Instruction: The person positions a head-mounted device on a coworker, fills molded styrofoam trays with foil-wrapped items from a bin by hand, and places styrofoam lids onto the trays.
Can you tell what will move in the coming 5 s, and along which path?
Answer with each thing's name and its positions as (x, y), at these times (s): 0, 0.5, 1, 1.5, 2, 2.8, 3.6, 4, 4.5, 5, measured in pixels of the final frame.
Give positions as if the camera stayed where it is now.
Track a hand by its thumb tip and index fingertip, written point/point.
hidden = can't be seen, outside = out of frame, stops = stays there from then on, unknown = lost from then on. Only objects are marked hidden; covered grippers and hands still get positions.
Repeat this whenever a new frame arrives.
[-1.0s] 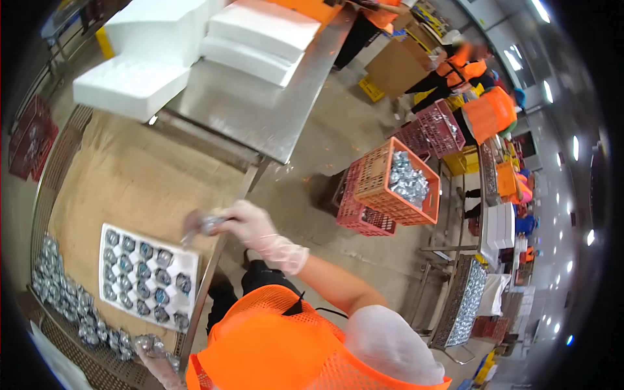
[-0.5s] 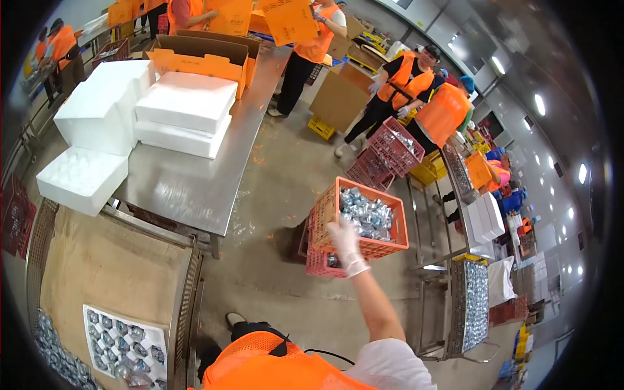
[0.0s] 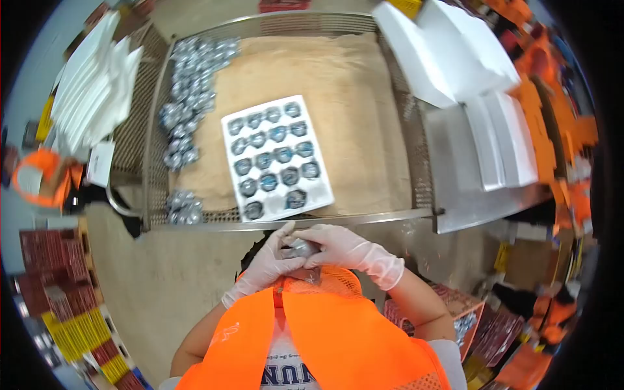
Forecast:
foil-wrapped item: (301, 251) (276, 207) (283, 210) (271, 204) stops
foil-wrapped item: hidden hidden (189, 204) (194, 180) (295, 172) (290, 178) (285, 178) (308, 212) (394, 303) hidden
left hand: (305, 259)/(293, 223) (183, 213)/(181, 201) (205, 222)/(195, 207) (192, 187)/(198, 174) (243, 200)/(249, 193) (275, 174)/(281, 179) (268, 179)/(277, 181) (297, 210)/(308, 210) (345, 275)/(346, 270) (343, 287)/(342, 278)
right hand: (306, 260)/(296, 234) (271, 205)/(269, 200) (274, 206)/(271, 203) (250, 202)/(250, 190) (290, 178)/(292, 165) (294, 177)/(290, 174) (302, 175)/(296, 174) (314, 223)/(317, 212) (397, 314)/(393, 309) (382, 320)/(384, 317)

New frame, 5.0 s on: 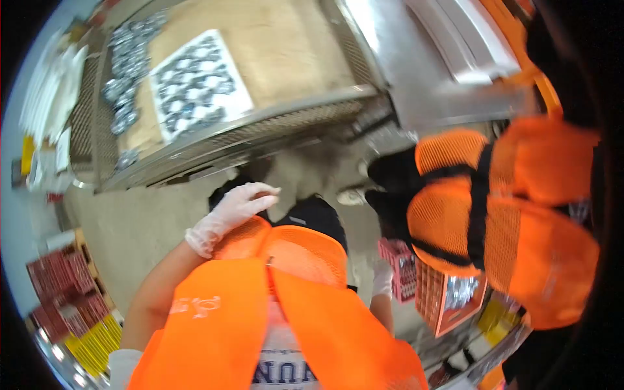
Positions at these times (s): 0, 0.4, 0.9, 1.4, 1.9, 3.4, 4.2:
white molded styrofoam tray: (198, 86) (198, 86) (197, 91) (203, 98) (200, 108) (295, 75) (277, 63)
foil-wrapped item: hidden hidden (132, 110) (230, 82) (230, 105) hidden hidden
left hand: (271, 200)/(275, 193) (128, 130)/(132, 125) (135, 114)/(135, 103) (193, 98)/(186, 80) (212, 106)/(207, 98) (135, 59)/(132, 66) unknown
right hand: (374, 263)/(377, 259) (313, 190)/(312, 183) (169, 113)/(177, 107) (220, 90)/(223, 80) (225, 107)/(228, 108) (319, 58)/(324, 63) (269, 17)/(281, 11)

